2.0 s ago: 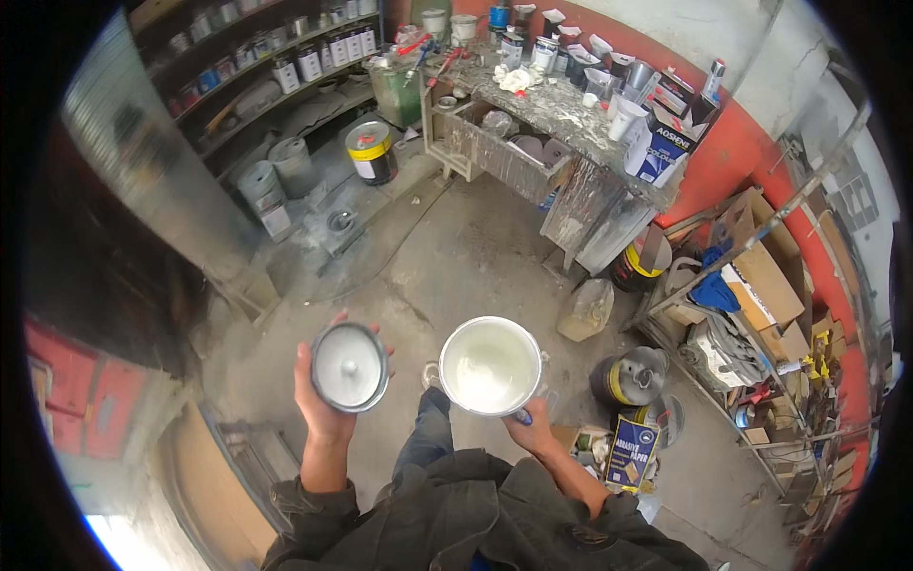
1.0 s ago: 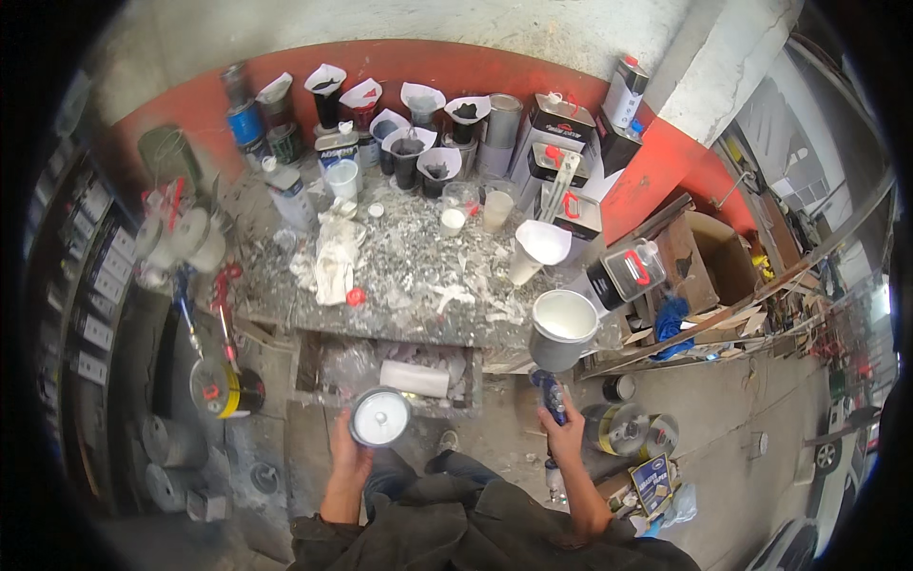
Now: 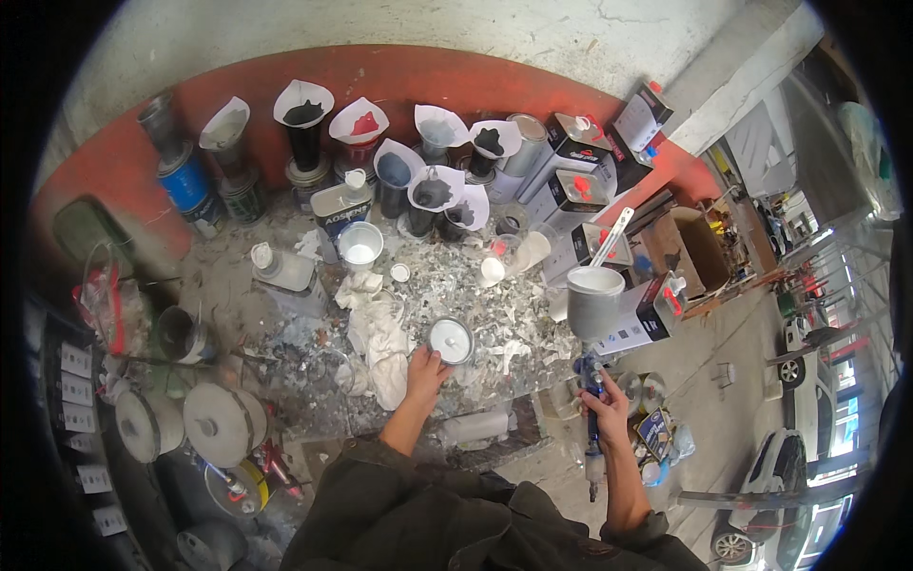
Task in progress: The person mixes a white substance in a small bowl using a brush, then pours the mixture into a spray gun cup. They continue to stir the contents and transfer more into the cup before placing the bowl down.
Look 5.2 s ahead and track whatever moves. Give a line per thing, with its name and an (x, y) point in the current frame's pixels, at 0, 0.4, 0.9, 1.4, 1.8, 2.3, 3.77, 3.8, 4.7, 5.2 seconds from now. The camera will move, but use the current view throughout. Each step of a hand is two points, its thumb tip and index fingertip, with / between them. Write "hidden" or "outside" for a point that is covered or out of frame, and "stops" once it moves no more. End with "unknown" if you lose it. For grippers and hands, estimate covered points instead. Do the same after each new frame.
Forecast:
round grey spray cup lid: (449, 341) (442, 343) (442, 343) (442, 343) (442, 343) (442, 343) (445, 344) (444, 344) outside hidden
blue spray gun with metal cup: (592, 325) (569, 292) (557, 285) (556, 272) (558, 241) (551, 233) (612, 331) (609, 335) (446, 547) outside
left hand: (435, 353)/(431, 343) (461, 412)/(453, 395) (459, 424)/(459, 403) (464, 424)/(473, 409) (464, 425)/(472, 408) (461, 424)/(470, 407) (448, 380)/(420, 350) (448, 373)/(418, 341) (400, 564)/outside unknown
right hand: (582, 396)/(596, 367) (577, 365)/(586, 333) (582, 348)/(589, 316) (601, 330)/(602, 295) (624, 288)/(610, 254) (622, 278)/(606, 243) (580, 381)/(588, 393) (578, 388)/(587, 400) (483, 486)/(478, 473) (347, 565)/(353, 561)

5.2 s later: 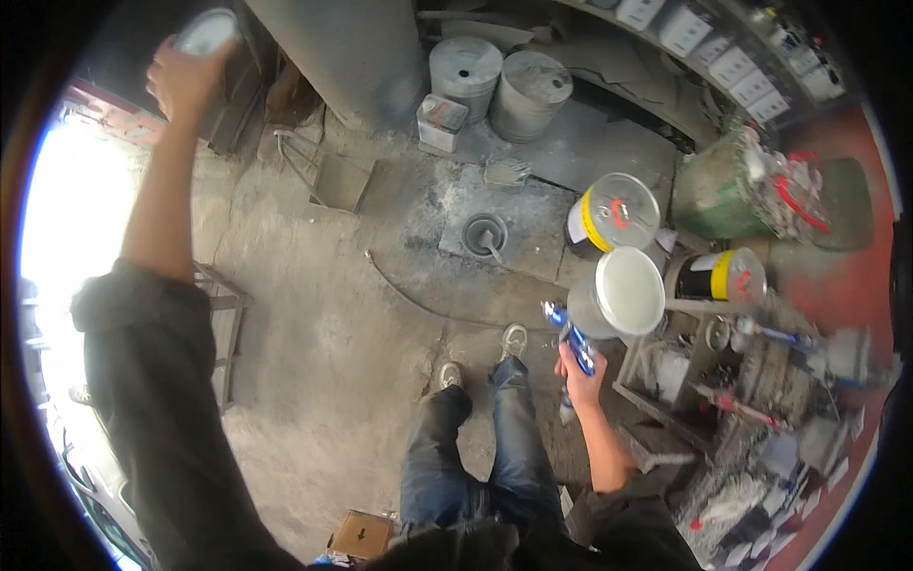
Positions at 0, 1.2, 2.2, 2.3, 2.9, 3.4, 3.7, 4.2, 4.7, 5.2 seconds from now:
round grey spray cup lid: (208, 34) (465, 220) (482, 236) stops
blue spray gun with metal cup: (596, 310) (557, 292) (544, 273) stops
left hand: (229, 39)/(166, 41) (469, 233)/(452, 204) (473, 247)/(474, 217) (474, 247)/(474, 219) (471, 238)/(474, 222) (470, 235)/(476, 216) (482, 236)/(484, 213) (476, 234)/(484, 215) (473, 230)/(481, 214) (469, 234)/(482, 217)
right hand: (562, 346)/(564, 358) (560, 318)/(566, 317) (507, 230)/(512, 229) (503, 231)/(508, 231) (502, 240)/(505, 239) (500, 244)/(504, 241) (511, 237)/(509, 243) stops

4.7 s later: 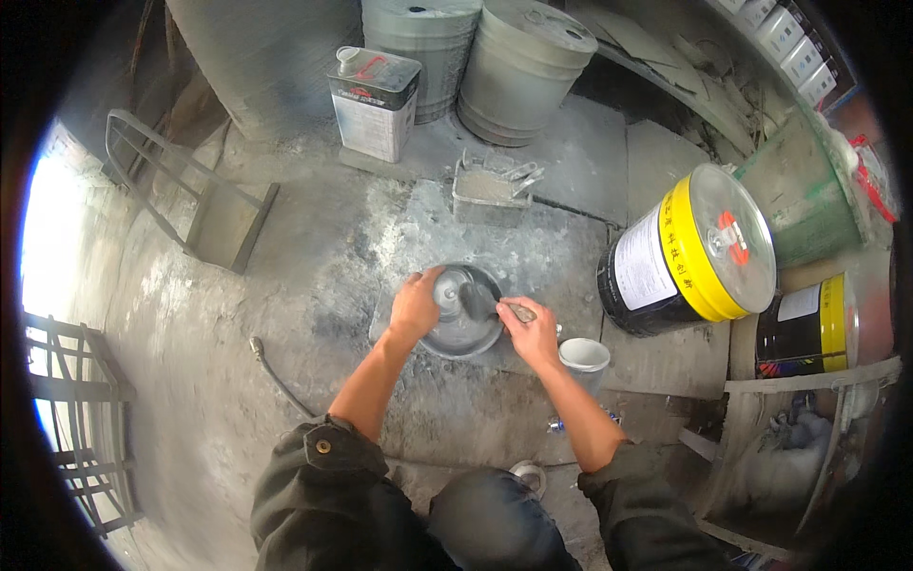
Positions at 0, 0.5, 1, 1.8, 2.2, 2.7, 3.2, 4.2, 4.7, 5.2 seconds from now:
paint-stained brush: (494, 305) (494, 315) (498, 301) (480, 320) (495, 320) (479, 324) (483, 314) (476, 325) stops
left hand: (426, 300)/(438, 267) (417, 307)/(440, 273) (426, 315)/(444, 277) (419, 316)/(430, 274) (419, 318)/(430, 278) (431, 313)/(431, 277) (440, 327)/(437, 276) (420, 311)/(418, 276) (426, 316)/(429, 277) (435, 322)/(437, 271)
right hand: (499, 304)/(502, 306) (501, 314)/(498, 308) (526, 298)/(515, 308) (481, 322)/(482, 312) (501, 313)/(499, 315) (472, 332)/(481, 327) (482, 318)/(490, 313) (477, 321)/(477, 322) stops

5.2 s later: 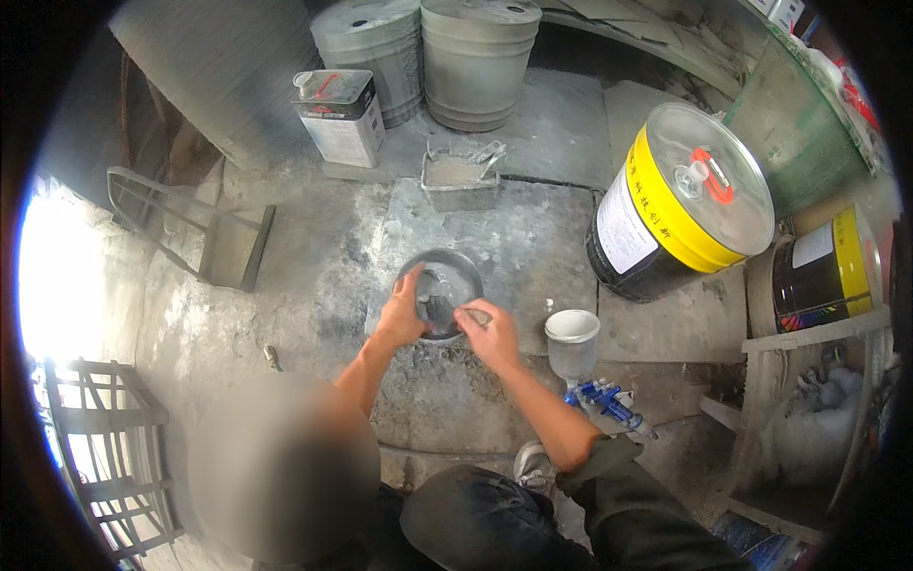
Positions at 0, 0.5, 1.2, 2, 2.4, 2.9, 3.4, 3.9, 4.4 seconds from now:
paint-stained brush: (455, 313) (450, 314) (451, 318) (441, 322) (447, 313) (441, 311) (457, 291) (459, 301) (458, 306)
left hand: (422, 313)/(416, 264) (417, 312)/(417, 271) (412, 308)/(404, 274) (401, 295)/(404, 268) (408, 305)/(418, 266) (399, 298)/(410, 273) (401, 302)/(418, 272) (399, 305)/(414, 276) (407, 308)/(427, 275)
right hand: (457, 311)/(460, 312) (451, 332)/(457, 324) (457, 321)/(457, 314) (447, 334)/(450, 323) (453, 337)/(453, 325) (452, 326)/(456, 316) (457, 297)/(457, 285) (458, 305)/(460, 302) (457, 314)/(458, 306)

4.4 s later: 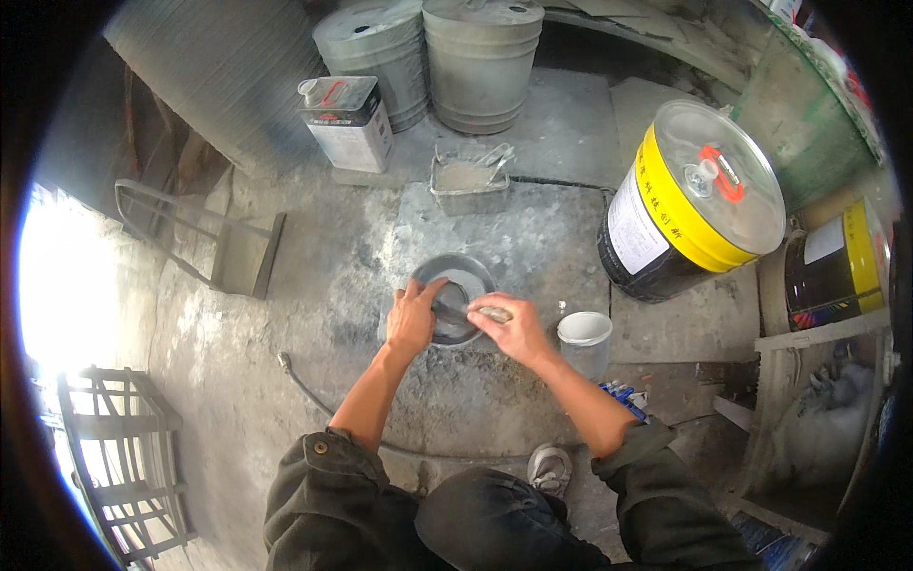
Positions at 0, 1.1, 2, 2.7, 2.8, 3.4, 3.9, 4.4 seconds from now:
round grey spray cup lid: (447, 303) (432, 291) (445, 296) (459, 307) (455, 304) (448, 294) (441, 298) (444, 303)
paint-stained brush: (472, 310) (491, 301) (538, 323) (541, 330) (536, 330) (484, 309) (472, 317) (468, 317)
left hand: (421, 312)/(442, 279) (419, 293)/(416, 267) (428, 300)/(423, 279) (437, 314)/(433, 303) (436, 315)/(434, 304) (440, 308)/(432, 288) (438, 298)/(433, 268) (430, 302)/(428, 276)
right hand: (472, 318)/(473, 310) (499, 300)/(498, 298) (555, 329)/(555, 324) (564, 337)/(563, 331) (562, 337)/(560, 332) (486, 309)/(490, 306) (476, 332)/(474, 319) (476, 333)/(473, 323)

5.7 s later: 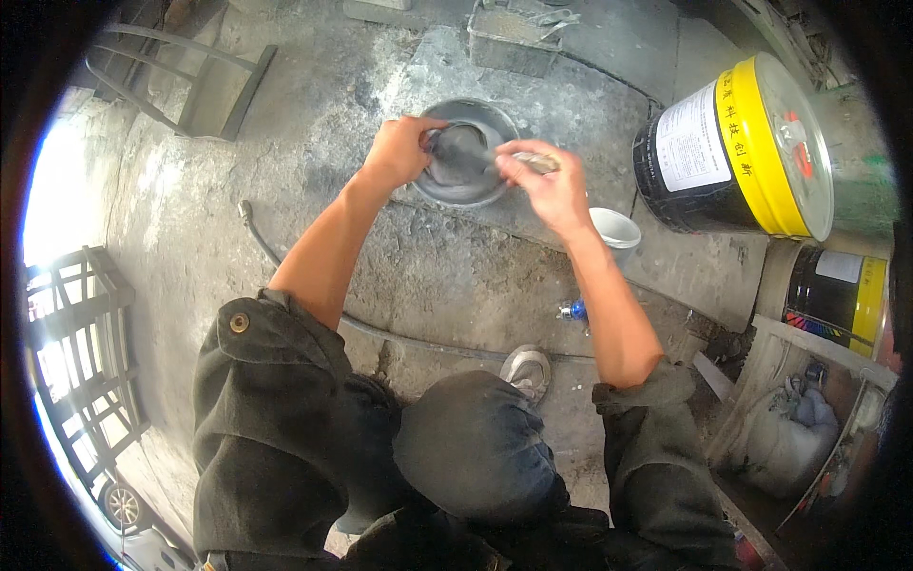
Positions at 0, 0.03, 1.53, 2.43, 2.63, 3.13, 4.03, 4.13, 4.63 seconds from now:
round grey spray cup lid: (448, 150) (448, 149) (436, 134) (379, 169) stops
blue spray gun with metal cup: (611, 248) (611, 248) (611, 248) (611, 248) (604, 269) (595, 265) (410, 58) (373, 63) (389, 111)
paint-stained brush: (496, 156) (502, 149) (552, 186) (469, 182) (469, 182) (469, 182) (469, 182) (469, 182) (481, 168)
left hand: (426, 157)/(443, 124) (424, 158)/(442, 125) (419, 133)/(423, 100) (370, 187)/(359, 179) (312, 159)/(330, 158) (335, 163)/(316, 112) (376, 211)/(377, 202) (342, 199)/(340, 195) (339, 197)/(324, 228)
right hand: (500, 164)/(502, 155) (507, 158)/(508, 151) (562, 180)/(561, 175) (593, 263)/(594, 239) (621, 316)/(633, 302) (601, 311)/(613, 305) (374, 166)/(377, 150) (416, 180)/(423, 159) (485, 194)/(490, 175)

